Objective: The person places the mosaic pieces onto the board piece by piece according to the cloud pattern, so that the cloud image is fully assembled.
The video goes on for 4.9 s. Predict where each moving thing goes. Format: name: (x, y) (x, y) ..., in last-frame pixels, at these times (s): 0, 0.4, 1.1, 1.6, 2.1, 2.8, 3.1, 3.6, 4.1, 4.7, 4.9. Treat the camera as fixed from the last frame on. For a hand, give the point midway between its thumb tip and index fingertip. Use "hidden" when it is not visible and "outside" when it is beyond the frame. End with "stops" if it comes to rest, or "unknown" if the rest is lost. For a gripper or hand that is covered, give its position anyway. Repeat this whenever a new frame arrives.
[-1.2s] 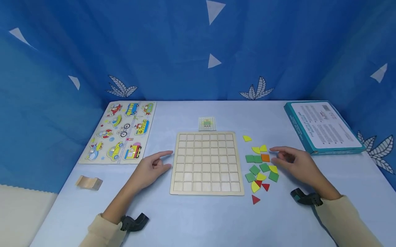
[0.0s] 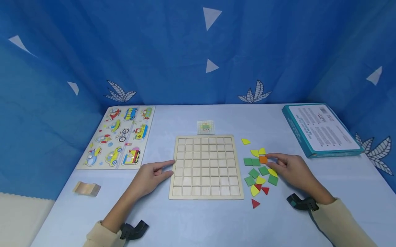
orange square tile: (263, 160) (262, 156) (240, 145) (221, 141) (204, 146) stops
right hand: (268, 161) (267, 159) (245, 147) (223, 143) (206, 147) (207, 147) (207, 148) (210, 145) (228, 139) (269, 152) (271, 153)

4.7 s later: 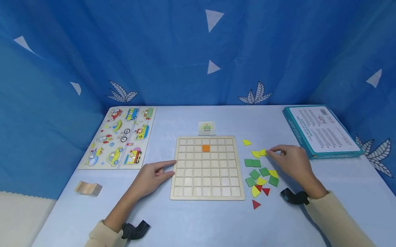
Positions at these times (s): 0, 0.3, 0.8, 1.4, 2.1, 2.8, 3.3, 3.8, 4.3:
yellow quarter-circle tile: (262, 152) (262, 152) (263, 151) (262, 152) (269, 152) (270, 151) (268, 151) (249, 153) (225, 151)
right hand: (270, 153) (271, 154) (266, 154) (264, 154) (267, 152) (269, 153) (267, 153) (247, 156) (223, 155)

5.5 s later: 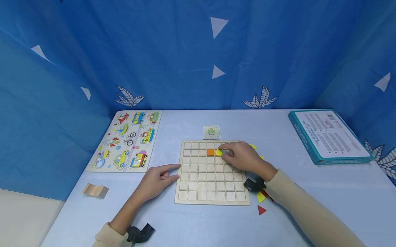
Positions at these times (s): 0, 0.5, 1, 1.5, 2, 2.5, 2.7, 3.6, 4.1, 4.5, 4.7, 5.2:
right hand: (220, 154) (220, 153) (220, 154) (233, 148) (259, 154) (267, 157) (264, 159) (264, 161) (265, 162) (265, 164) stops

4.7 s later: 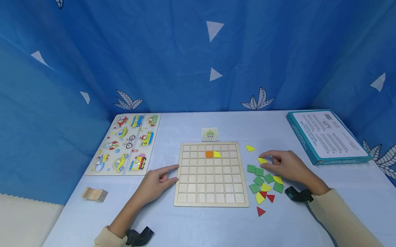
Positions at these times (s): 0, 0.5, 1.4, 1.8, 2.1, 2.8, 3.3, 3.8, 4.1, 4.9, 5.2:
yellow quarter-circle tile: (262, 161) (263, 162) (242, 162) (230, 160) (226, 159) stops
right hand: (262, 163) (262, 166) (241, 167) (228, 163) (225, 163) (224, 164) (224, 164) (231, 155) (249, 145) (250, 150) (250, 151)

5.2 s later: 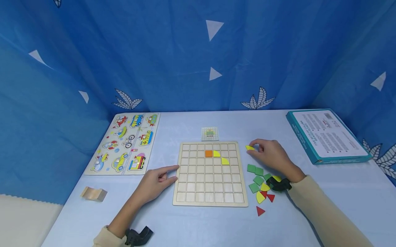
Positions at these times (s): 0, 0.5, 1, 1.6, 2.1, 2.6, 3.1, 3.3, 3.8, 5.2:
yellow quarter-circle tile: (250, 148) (249, 151) (249, 151) (251, 153) (251, 153) (249, 153) (247, 152) (244, 153) (238, 163) (226, 169)
right hand: (250, 151) (249, 154) (249, 153) (252, 155) (253, 153) (250, 154) (248, 154) (246, 155) (239, 166) (228, 170)

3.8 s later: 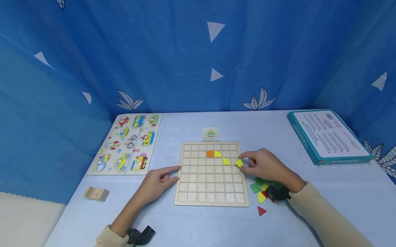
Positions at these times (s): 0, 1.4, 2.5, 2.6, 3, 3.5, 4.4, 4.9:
yellow quarter-circle tile: (239, 163) (228, 169) stops
right hand: (240, 166) (229, 170) (245, 158) (251, 159) (276, 172) (283, 182) stops

